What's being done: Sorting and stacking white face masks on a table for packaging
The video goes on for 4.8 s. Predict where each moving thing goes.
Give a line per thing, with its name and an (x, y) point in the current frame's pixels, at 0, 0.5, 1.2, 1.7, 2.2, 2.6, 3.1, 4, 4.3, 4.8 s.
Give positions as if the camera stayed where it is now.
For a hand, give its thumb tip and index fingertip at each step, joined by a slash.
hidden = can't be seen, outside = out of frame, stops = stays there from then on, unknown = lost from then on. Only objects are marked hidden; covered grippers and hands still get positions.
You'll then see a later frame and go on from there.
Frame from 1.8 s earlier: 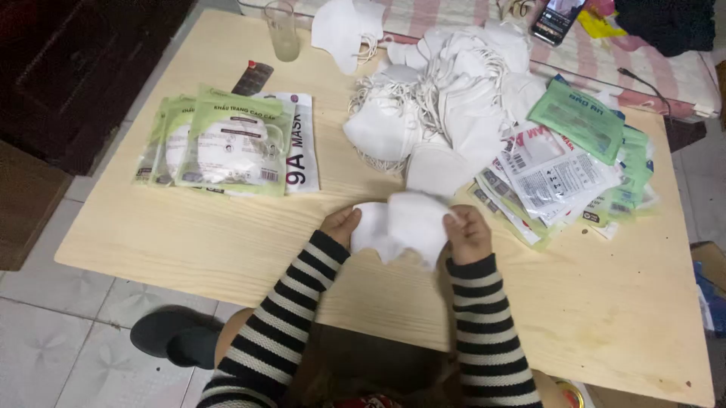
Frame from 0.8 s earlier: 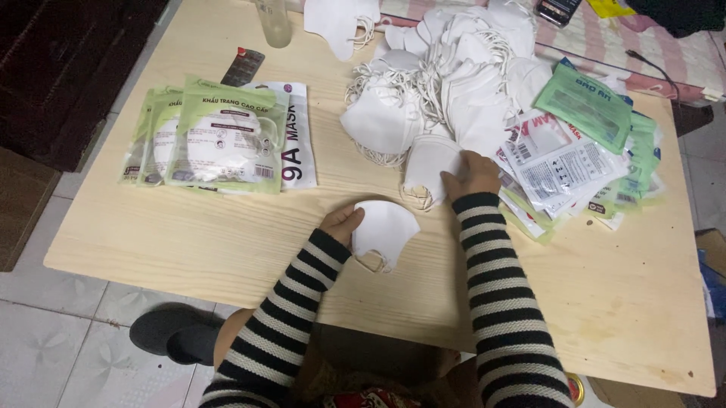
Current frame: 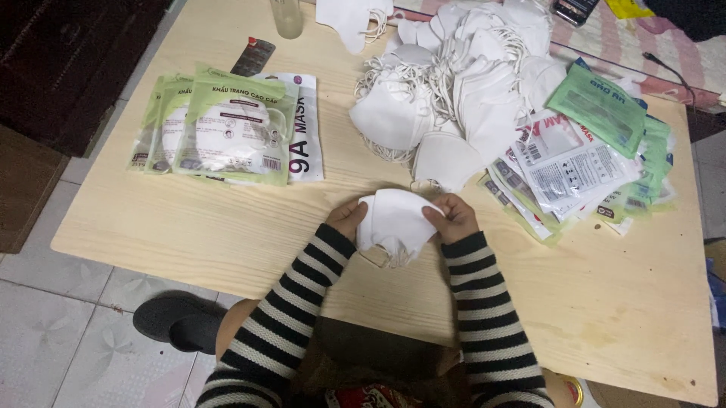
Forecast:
stack of white face masks: (386, 228) (393, 228) (392, 229) (394, 227) (394, 227) (393, 226) (395, 222) (397, 228) stops
bunch of white face masks: (488, 108) (488, 108) (488, 108) (488, 108) (488, 108) (488, 108) (488, 108) (484, 80) (488, 90) (478, 153)
white face mask: (446, 161) (446, 161) (443, 174) (397, 224) (396, 223) (396, 222) hidden hidden hidden hidden
white face mask: hidden hidden hidden (446, 161) (442, 160) (438, 165) (397, 219) (400, 224) stops
left hand: (370, 199)/(377, 200) (372, 206)/(376, 205) (370, 207)/(375, 209) (371, 199)/(377, 201) (372, 207)/(376, 205) (372, 207)/(374, 204) (366, 197)/(372, 200) (382, 210)/(382, 207) (384, 205)/(384, 206) (384, 210)/(387, 211)
right hand: (425, 206)/(434, 203) (437, 179)/(446, 168) (473, 168)/(481, 168) (424, 208)/(430, 204) (457, 165)/(477, 145) (466, 164)/(475, 166) (427, 207)/(431, 205) (483, 125)/(467, 77) (488, 119)/(480, 114) (496, 153)/(517, 131)

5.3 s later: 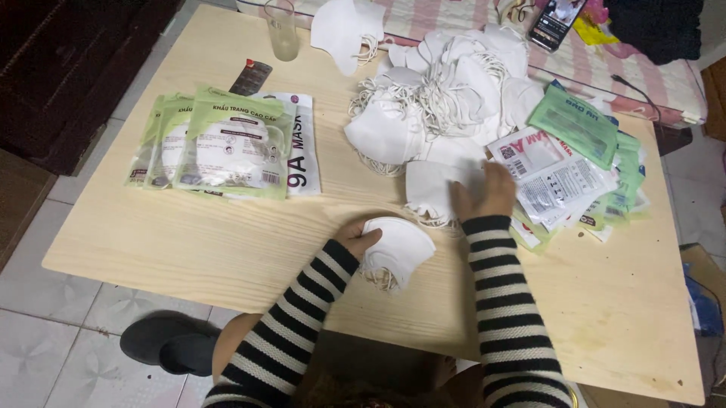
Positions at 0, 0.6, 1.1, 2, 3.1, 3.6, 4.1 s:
stack of white face masks: (397, 249) (392, 251) (387, 249) (398, 256) (388, 234) (402, 255) (391, 258)
bunch of white face masks: (442, 190) (480, 201) stops
white face mask: hidden (428, 195) (425, 240) (405, 253) (459, 230) (415, 253) (428, 254)
left hand: (380, 229)/(382, 229) (379, 230)/(379, 227) (380, 222)/(381, 220) (378, 227)/(382, 236) (368, 213)/(374, 213) (381, 234)/(388, 240) (383, 225)/(392, 235)
right hand: (454, 185)/(483, 163) (442, 188)/(453, 181) (444, 232)/(454, 226) (418, 243)/(425, 239) (495, 226)/(497, 218) (432, 243)/(458, 208) (445, 238)/(450, 235)

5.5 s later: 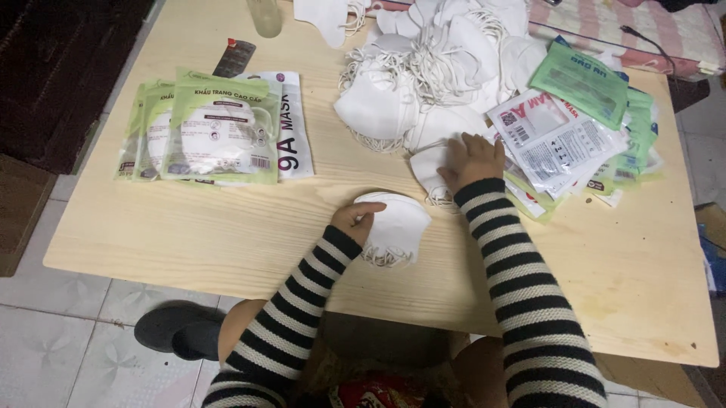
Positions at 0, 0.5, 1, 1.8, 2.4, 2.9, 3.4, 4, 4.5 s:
white face mask: (436, 169) (422, 211) (398, 225) (393, 221) hidden hidden hidden hidden hidden
white face mask: hidden (443, 162) (443, 162) (441, 178) (407, 229) (404, 228) (397, 224) (395, 224) (385, 225)
white face mask: hidden hidden hidden hidden (450, 166) (450, 166) (439, 166) (442, 176) (445, 220)
left hand: (369, 210)/(384, 203) (379, 203)/(380, 201) (374, 203)/(378, 204) (365, 200)/(369, 193) (372, 203)/(385, 201) (377, 206)/(390, 212) (370, 204)/(377, 208) (372, 200)/(380, 208) (367, 207)/(372, 213)
right hand: (442, 170)/(452, 142) (435, 193)/(434, 184) (431, 164)/(439, 148) (455, 173)/(460, 167) (417, 210)/(419, 200) (409, 211)/(412, 203) (439, 179)/(452, 136) (457, 163)/(458, 157) (471, 204)/(473, 190)

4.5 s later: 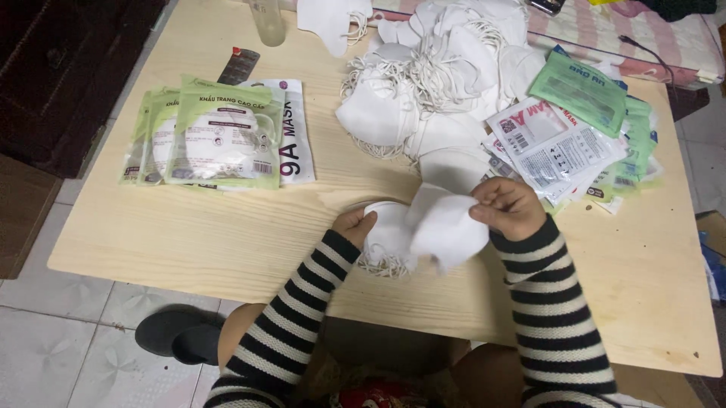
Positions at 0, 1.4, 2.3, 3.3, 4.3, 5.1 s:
white face mask: (447, 227) (412, 233) (401, 233) hidden hidden hidden
white face mask: hidden (450, 168) (438, 173) (403, 234) (403, 233) hidden
white face mask: hidden hidden hidden (451, 172) (437, 177) (404, 235)
right hand: (473, 211)/(475, 197) (419, 209)/(420, 200) (445, 179)/(456, 152) (409, 212)/(412, 204) (450, 174)/(454, 162) (409, 217)/(412, 219)

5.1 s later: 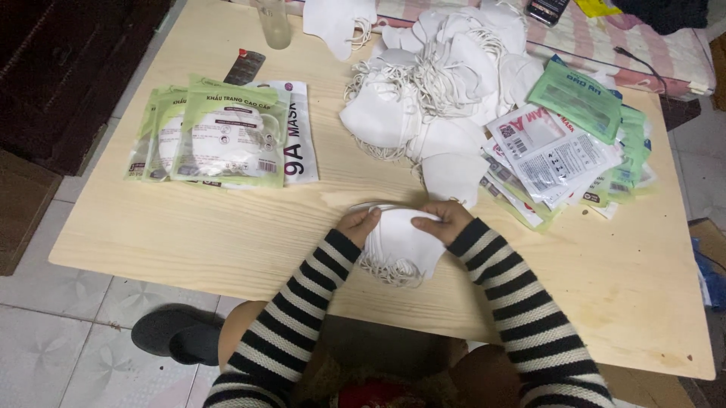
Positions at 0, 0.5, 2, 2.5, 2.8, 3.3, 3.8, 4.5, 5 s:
white face mask: (454, 178) (441, 177) (411, 245) (412, 243) (411, 244) hidden hidden hidden hidden
white face mask: hidden hidden (457, 179) (445, 179) (447, 186) (445, 244) (411, 243) stops
left hand: (379, 209)/(387, 219) (383, 219)/(386, 220) (388, 219)/(389, 219) (380, 226)/(380, 226) (384, 224)/(385, 223) (384, 220)/(386, 217) (387, 219)/(389, 217) (390, 223)/(390, 220) (388, 222)/(394, 204)
right hand: (413, 221)/(416, 223) (444, 181)/(453, 154) (397, 233)/(399, 229) (449, 183)/(454, 152) (456, 181)/(460, 171) (439, 232)/(437, 227) (414, 210)/(408, 196) (451, 163)/(469, 138) (449, 160)/(459, 137)

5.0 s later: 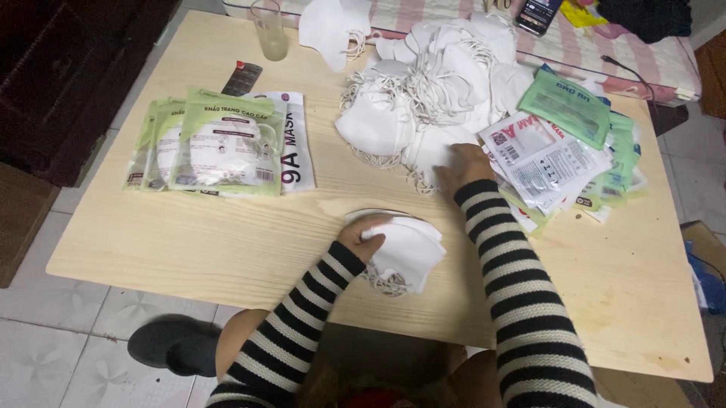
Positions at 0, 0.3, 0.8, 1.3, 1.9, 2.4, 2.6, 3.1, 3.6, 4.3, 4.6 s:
white face mask: (440, 154) (437, 153) (431, 165) (434, 217) (406, 245) (415, 243) (404, 245) (407, 238) (408, 246) hidden hidden
white face mask: hidden hidden hidden (442, 152) (442, 152) (442, 152) (442, 152) (435, 154) (445, 159) (424, 235) (413, 240)
left hand: (383, 231)/(388, 213) (384, 236)/(394, 229) (384, 235)/(393, 229) (378, 213)/(388, 222) (377, 227)/(379, 226) (378, 220)/(384, 215) (382, 217)/(387, 211) (379, 224)/(387, 213) (380, 221)/(388, 219) (375, 218)/(384, 219) (377, 214)/(387, 219)
right hand: (442, 169)/(452, 146) (434, 168)/(453, 140) (448, 164)/(452, 159) (454, 198)/(457, 187) (424, 226)/(427, 220) (433, 218)/(434, 213) (416, 222)/(418, 217) (438, 162)/(456, 136) (459, 163)/(468, 155) (439, 228)/(440, 217) (432, 234)/(433, 222)

